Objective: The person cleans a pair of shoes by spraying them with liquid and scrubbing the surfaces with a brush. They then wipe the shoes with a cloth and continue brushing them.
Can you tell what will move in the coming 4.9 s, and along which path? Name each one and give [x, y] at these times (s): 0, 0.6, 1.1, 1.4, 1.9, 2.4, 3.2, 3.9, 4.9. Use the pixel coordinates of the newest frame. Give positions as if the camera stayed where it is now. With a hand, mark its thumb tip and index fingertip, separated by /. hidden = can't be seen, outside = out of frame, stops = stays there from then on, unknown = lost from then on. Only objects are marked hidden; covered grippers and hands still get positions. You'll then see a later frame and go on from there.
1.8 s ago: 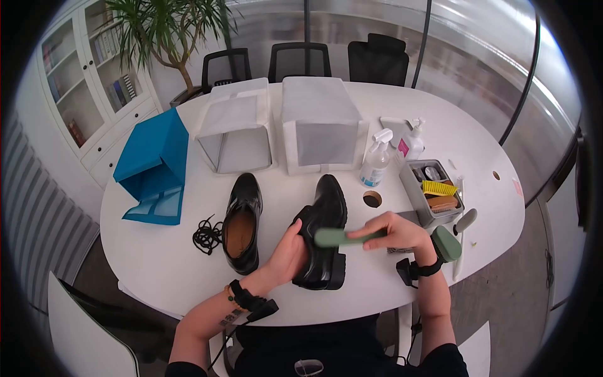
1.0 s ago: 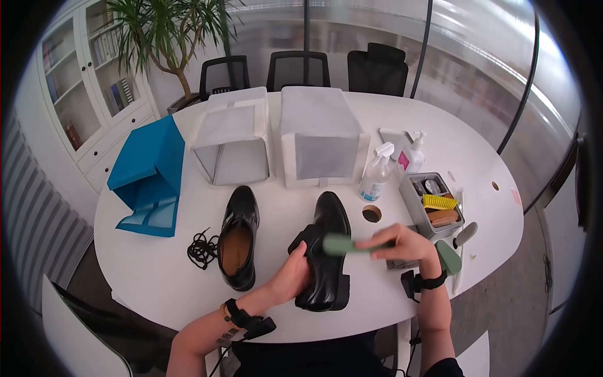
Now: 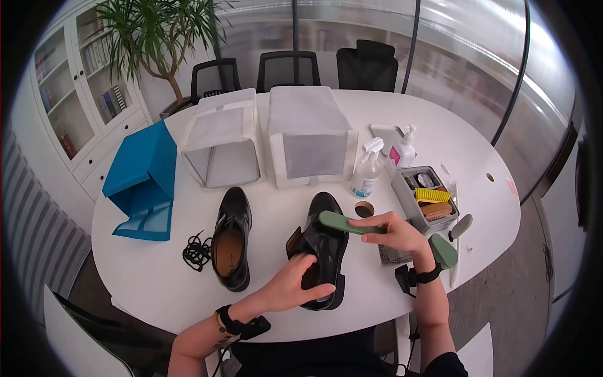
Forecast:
black leather shoe: [322, 249] [329, 251] [326, 257] [327, 257] [334, 250] [310, 228] [311, 234] [318, 251] [321, 247]
green long-handled shoe brush: [351, 225] [350, 220] [348, 219] [346, 220] [348, 214] [350, 210] [349, 212] [351, 234] [338, 283]
left hand: [333, 289]/[324, 263] [334, 319]/[316, 300] [309, 317]/[301, 250] [319, 315]/[301, 240] [339, 299]/[303, 245] [278, 241]/[301, 232] [273, 241]/[298, 238] [297, 251]/[297, 246] [299, 254]/[297, 249]
right hand: [362, 238]/[350, 221] [361, 236]/[350, 218] [359, 233]/[349, 215] [358, 234]/[347, 216] [355, 231]/[346, 211] [356, 229]/[349, 206] [353, 229]/[347, 205] [368, 247]/[352, 230] [364, 285]/[339, 273]

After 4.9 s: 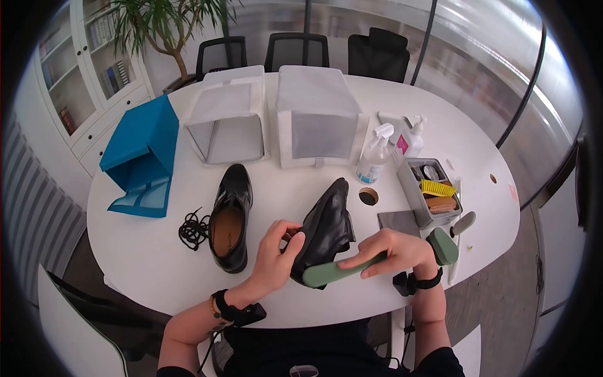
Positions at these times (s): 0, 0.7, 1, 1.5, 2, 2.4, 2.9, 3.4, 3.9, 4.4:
green long-handled shoe brush: [341, 270] [338, 274] [345, 248] [348, 237] [356, 216] [358, 213] [353, 230] [361, 197] [360, 203] [358, 208]
right hand: [367, 274]/[343, 259] [361, 272]/[341, 263] [365, 251]/[349, 239] [367, 249]/[352, 238] [369, 239]/[355, 218] [370, 233]/[359, 212] [369, 240]/[355, 220] [368, 223]/[359, 202] stops

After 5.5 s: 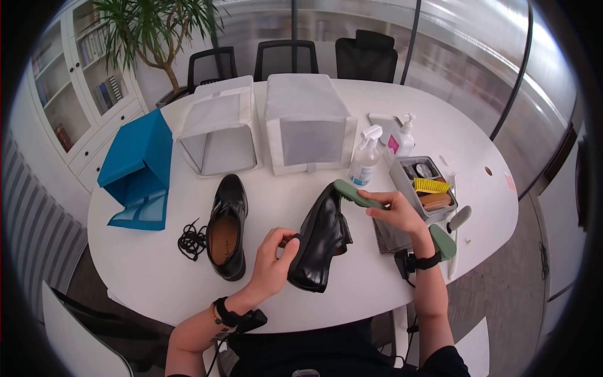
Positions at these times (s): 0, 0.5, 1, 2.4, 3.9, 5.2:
green long-handled shoe brush: [358, 196] [350, 213] [349, 211] [351, 203] [358, 194] [351, 215]
right hand: [367, 214]/[359, 195] [364, 225]/[352, 205] [362, 224]/[350, 206] [362, 219]/[352, 200] [365, 211]/[358, 192] [367, 229]/[354, 206]

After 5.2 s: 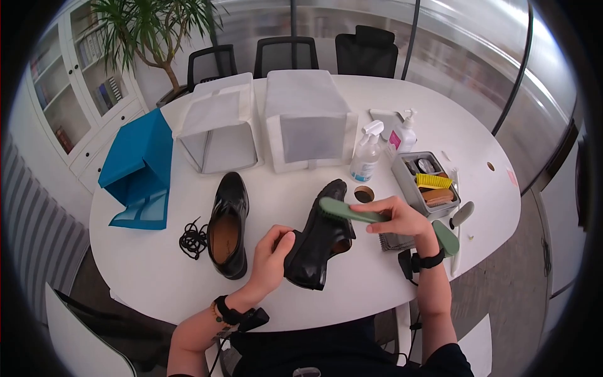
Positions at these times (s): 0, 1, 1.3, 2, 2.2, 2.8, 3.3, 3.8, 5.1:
green long-handled shoe brush: [352, 212] [346, 247] [347, 245] [345, 260] [341, 249] [341, 264] [345, 242] [347, 247] [340, 243]
left hand: [289, 232]/[295, 236] [301, 243]/[300, 240] [301, 243]/[300, 240] [300, 242]/[300, 240] [299, 239]/[300, 239] [296, 238]/[298, 238] [293, 235]/[296, 237] [302, 240]/[300, 236] [291, 233]/[294, 232]
right hand: [369, 226]/[356, 202] [371, 259]/[349, 245] [371, 260]/[350, 245] [371, 268]/[349, 258] [369, 265]/[346, 251] [367, 274]/[344, 264] [371, 264]/[349, 244] [374, 262]/[351, 245] [363, 262]/[345, 246]

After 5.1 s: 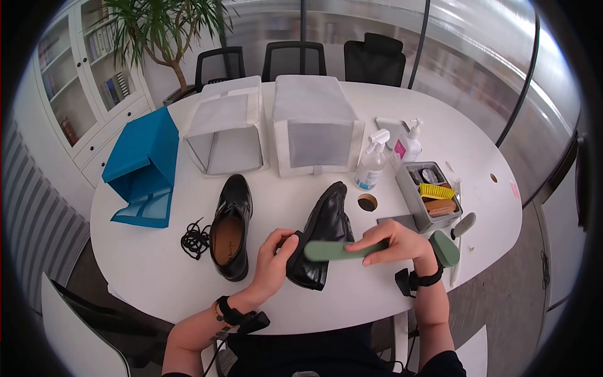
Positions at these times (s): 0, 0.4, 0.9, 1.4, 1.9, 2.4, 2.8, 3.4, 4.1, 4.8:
green long-handled shoe brush: [343, 250] [342, 247] [340, 254] [339, 262] [341, 254] [338, 261] [340, 260] [349, 234] [357, 228] [356, 232]
right hand: [365, 270]/[347, 253] [364, 266]/[347, 251] [362, 263]/[345, 249] [362, 270]/[345, 258] [362, 268]/[345, 256] [360, 269]/[342, 257] [362, 266]/[345, 255] [363, 248]/[351, 231] [371, 240]/[359, 225] [370, 240]/[358, 225]

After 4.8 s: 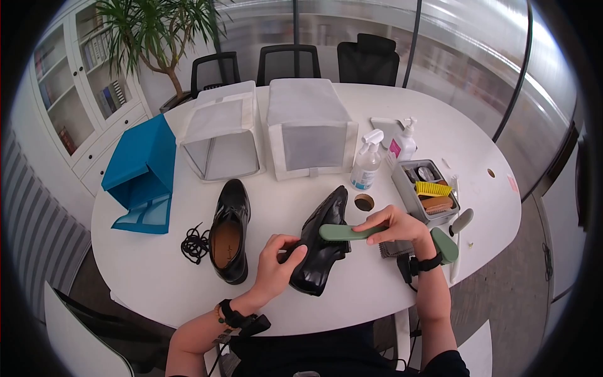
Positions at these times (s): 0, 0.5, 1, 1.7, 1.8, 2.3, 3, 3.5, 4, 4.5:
black leather shoe: [320, 243] [321, 243] [307, 230] [305, 225] [305, 225] [308, 226] stops
green long-handled shoe brush: [352, 232] [356, 213] [355, 198] [355, 195] [351, 196] [347, 197] [353, 192] [348, 198] [349, 197] [355, 194]
left hand: [303, 247]/[299, 242] [294, 241]/[298, 242] [275, 233]/[294, 232] [268, 228]/[287, 227] [267, 229]/[286, 229] [270, 230]/[283, 232] stops
right hand: [367, 240]/[355, 225] [369, 226]/[359, 211] [363, 211]/[356, 194] [359, 210]/[354, 192] [359, 211]/[353, 195] [360, 214]/[352, 199] [360, 208]/[354, 192] [360, 212]/[352, 197] [360, 211]/[353, 196] [361, 207]/[356, 191]

